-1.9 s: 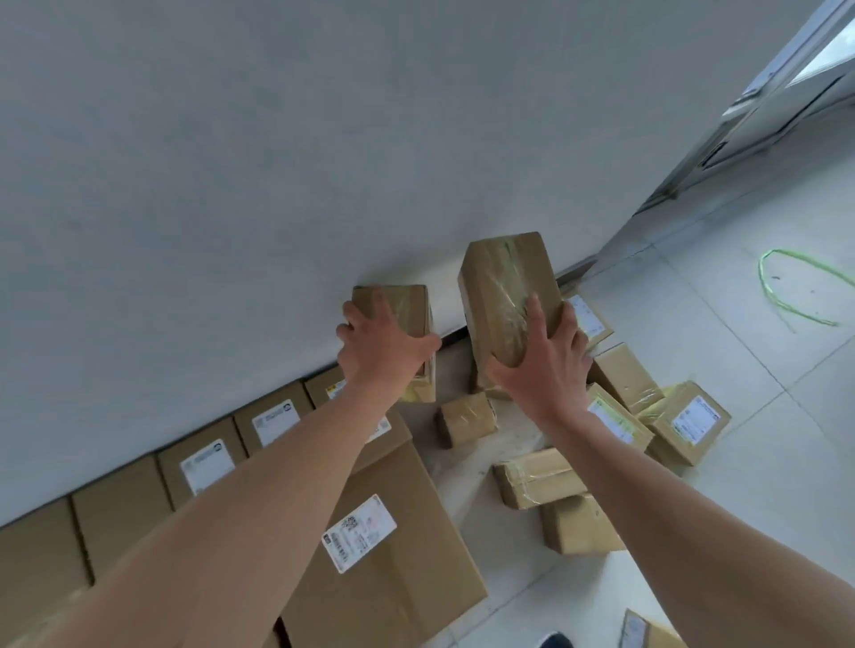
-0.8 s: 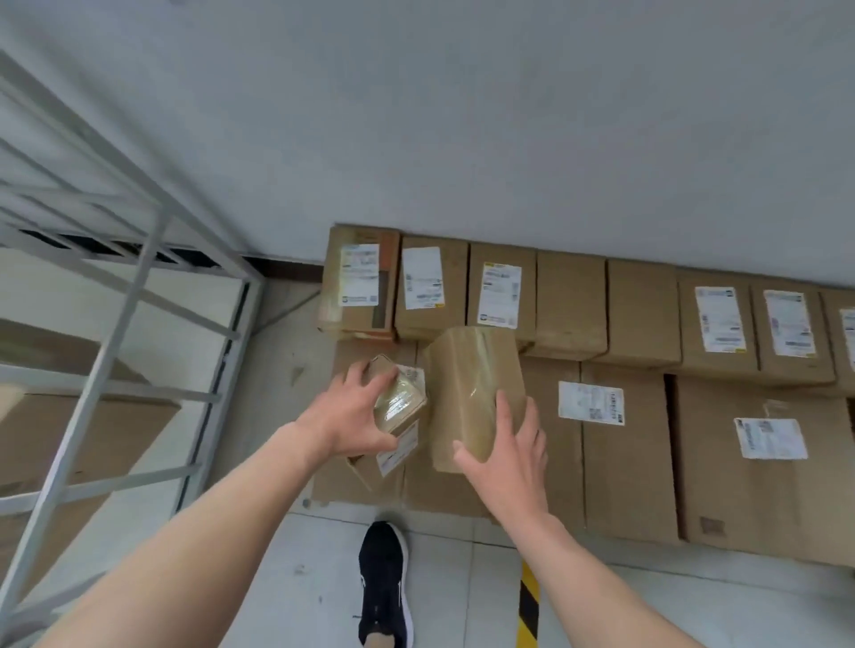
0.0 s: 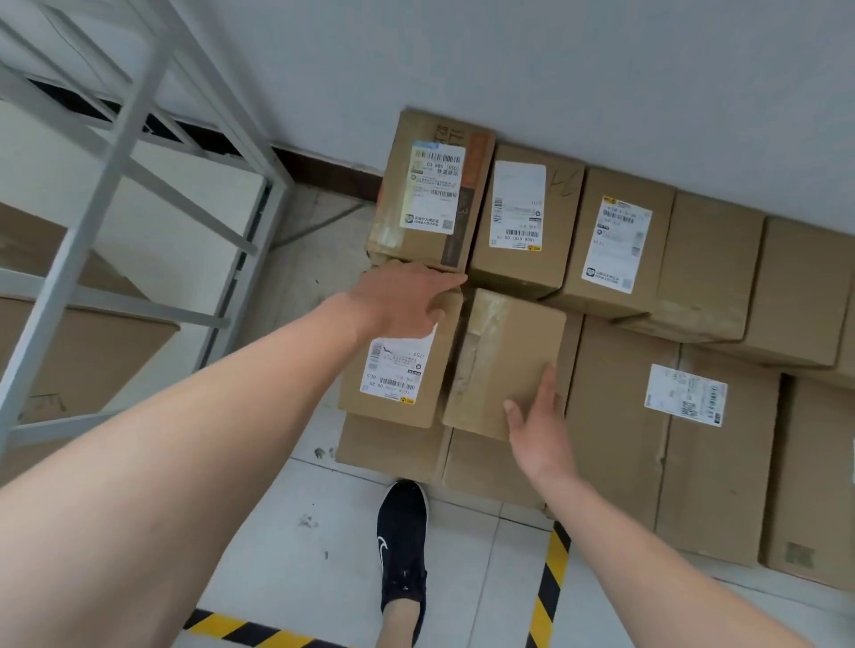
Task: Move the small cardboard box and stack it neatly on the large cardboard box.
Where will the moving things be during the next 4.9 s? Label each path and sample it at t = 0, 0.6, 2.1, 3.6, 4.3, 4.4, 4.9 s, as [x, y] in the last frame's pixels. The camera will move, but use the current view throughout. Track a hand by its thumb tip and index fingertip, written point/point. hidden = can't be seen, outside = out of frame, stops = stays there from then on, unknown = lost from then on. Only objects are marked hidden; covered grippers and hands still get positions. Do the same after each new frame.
small cardboard box with white and yellow label: [398, 358] [412, 335] hidden hidden [418, 338] stops
taped cardboard box with shipping label: outside outside outside outside outside outside [686, 398]
cardboard box with black mark on label: outside outside outside outside outside outside [741, 420]
left hand: [437, 309]/[465, 269] [418, 367]/[365, 283] outside outside outside outside [673, 380]/[602, 349]
right hand: [509, 398]/[553, 359] [517, 372]/[552, 327] outside outside outside outside [741, 481]/[809, 419]

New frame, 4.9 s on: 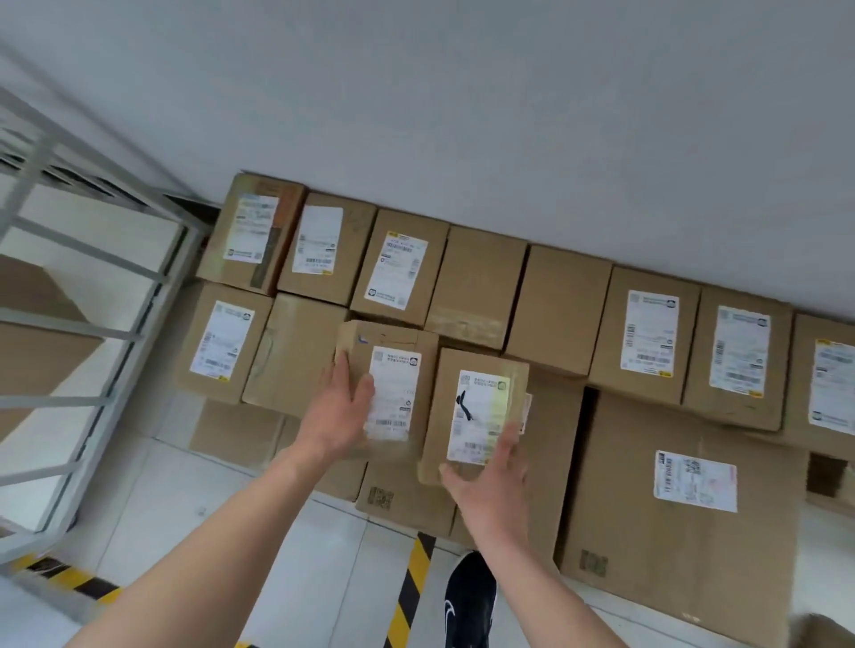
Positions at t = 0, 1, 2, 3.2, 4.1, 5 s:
cardboard box with black mark on label: [474, 417] [479, 406] hidden hidden [457, 403] [457, 403]
cardboard box with white shipping label: outside outside outside outside [605, 491] [546, 432]
cardboard box with blue-striped label: outside outside outside outside [679, 490] [609, 441]
left hand: [376, 375]/[343, 351] [533, 400]/[498, 359] outside outside [653, 530]/[588, 444] [706, 451]/[668, 406]
right hand: [436, 465]/[515, 416] [610, 454]/[629, 416] outside outside [682, 535]/[762, 494] [743, 497]/[783, 471]

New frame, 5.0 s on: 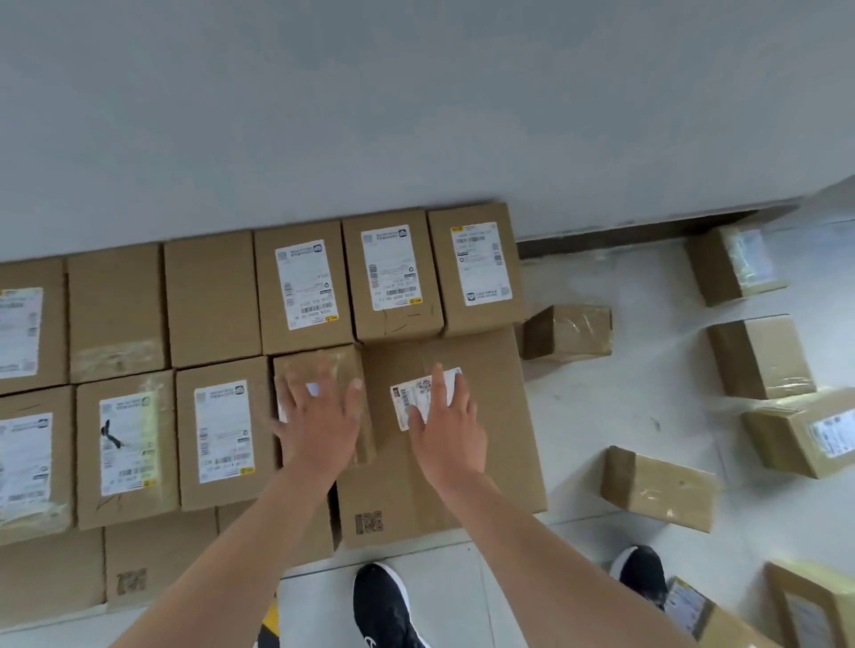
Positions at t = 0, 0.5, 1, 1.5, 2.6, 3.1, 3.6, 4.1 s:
cardboard box with yellow tape over label: [739, 262] [739, 262] [739, 262] [732, 254] [681, 386] [410, 442] [405, 388] [405, 394]
yellow-taped cardboard box with white label: [808, 432] [808, 432] [808, 432] [815, 435] [841, 425] [522, 427] [493, 374] [493, 380]
left hand: [352, 380]/[320, 352] [763, 366]/[721, 320] outside/[835, 255] [789, 268]/[742, 240] [788, 428]/[688, 354] [475, 476]/[391, 422] [443, 410]/[411, 377] [619, 399]/[611, 350]
right hand: [413, 403]/[441, 362] outside outside [801, 389]/outside [843, 449]/outside [476, 482]/[555, 403] [465, 407]/[500, 363] [706, 398]/[734, 367]

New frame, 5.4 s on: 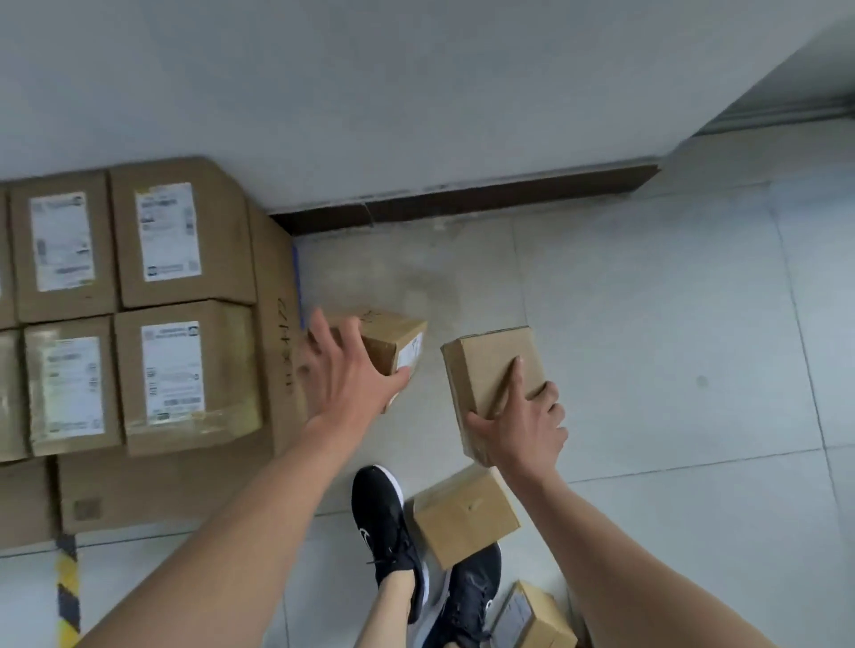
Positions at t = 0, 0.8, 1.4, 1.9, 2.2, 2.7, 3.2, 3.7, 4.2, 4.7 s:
cardboard box marked 2613: [378, 350] outside [15, 507] [23, 503] outside hidden hidden hidden [17, 519] [17, 519]
plain small cardboard box: [494, 385] [129, 546] [167, 490] [177, 481] [157, 496] [171, 491] stops
small brown taped cardboard box: [464, 514] [464, 514] [464, 514] [464, 514] [464, 514] [464, 514] [474, 506] [470, 502] outside outside
cardboard box wrapped in yellow-green tape: [627, 616] [627, 616] [627, 616] [627, 616] [627, 616] [627, 616] [628, 624] [609, 613] [112, 520] outside
left hand: [407, 372]/[350, 327] outside outside [24, 556]/[27, 498] [81, 561]/[71, 492] [450, 584]/[462, 518] [496, 564]/[492, 491] [478, 575]/[499, 488] outside outside
right hand: [465, 414]/[522, 363] outside/[100, 512] [158, 567]/[128, 483] [167, 545]/[124, 503] [175, 572]/[126, 519] [529, 638]/[573, 590] outside/[672, 639] outside/[649, 622] outside/[73, 522] outside

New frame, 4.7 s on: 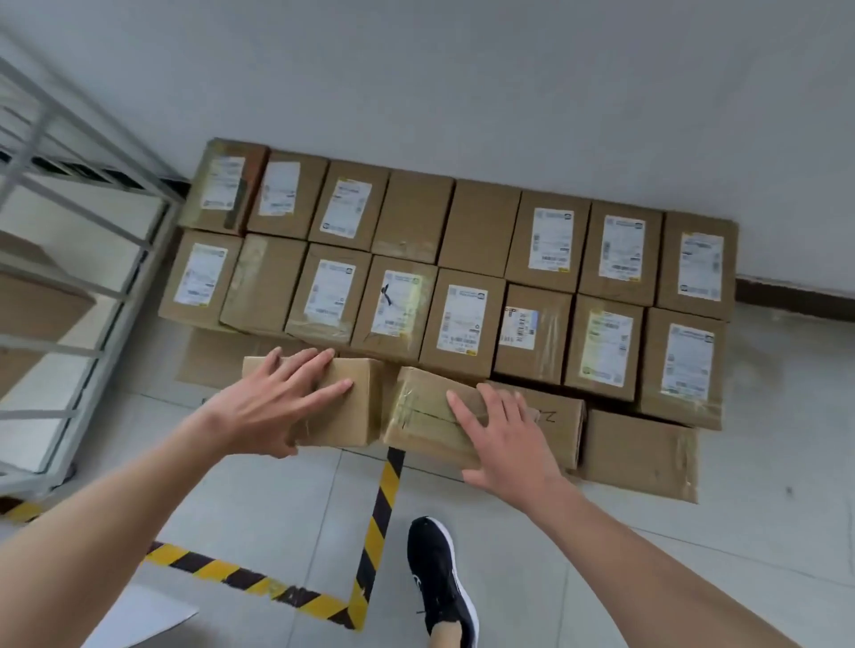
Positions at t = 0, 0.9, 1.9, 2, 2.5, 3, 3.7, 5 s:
small brown taped cardboard box: [318, 399] [332, 378] hidden hidden hidden hidden hidden hidden
cardboard box wrapped in yellow-green tape: [448, 418] [417, 391] hidden hidden hidden hidden hidden [428, 393]
small narrow cardboard box: outside outside outside outside outside outside outside [187, 398]
small cardboard box with short label: outside outside outside outside outside outside outside [309, 376]
left hand: [290, 462]/[344, 373] [318, 412]/[351, 357] outside outside outside outside outside [163, 410]/[190, 361]
right hand: [460, 477]/[453, 392] [428, 437]/[428, 373] outside outside outside outside outside [292, 423]/[301, 360]

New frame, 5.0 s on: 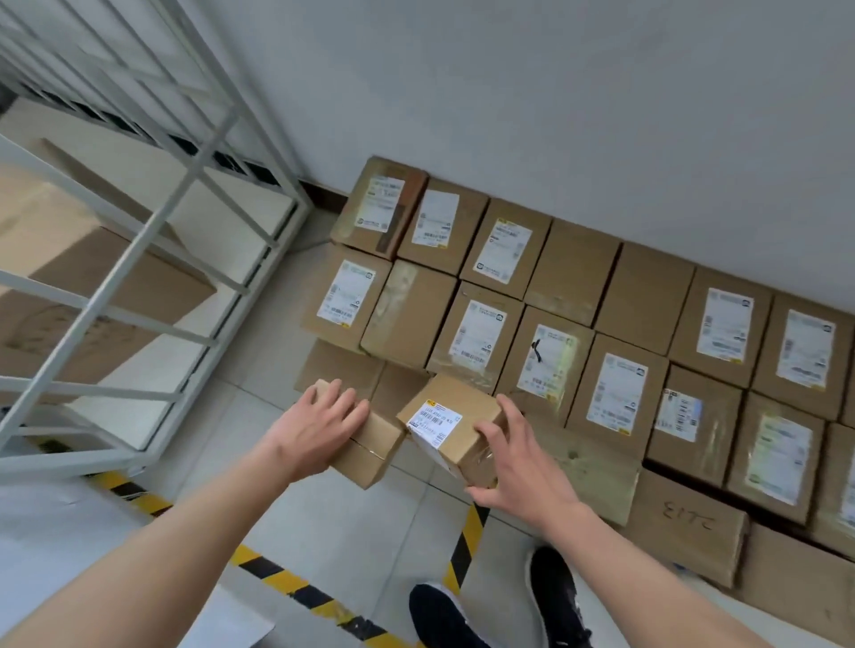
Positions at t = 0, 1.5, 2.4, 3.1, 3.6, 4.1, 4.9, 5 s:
yellow-taped cardboard box with white label: [839, 492] [839, 492] [839, 492] [839, 492] [839, 492] [839, 492] [822, 487] [821, 485]
small narrow cardboard box: [355, 438] [310, 360] [310, 362] [309, 366] [309, 366] hidden hidden hidden
small cardboard box with short label: [454, 426] [382, 403] [387, 394] [375, 385] [375, 385] hidden hidden hidden
left hand: [330, 446]/[359, 398] [293, 383]/[312, 331] [324, 407]/[354, 344] [409, 429]/[459, 363] [546, 488]/[597, 421] [723, 540]/[768, 462] [837, 522]/outside [831, 520]/outside
right hand: [464, 490]/[480, 424] [382, 433]/[389, 376] [389, 418]/[405, 365] [458, 449]/[479, 373] [570, 500]/[607, 427] [758, 558]/[794, 498] [821, 544]/outside [824, 540]/outside

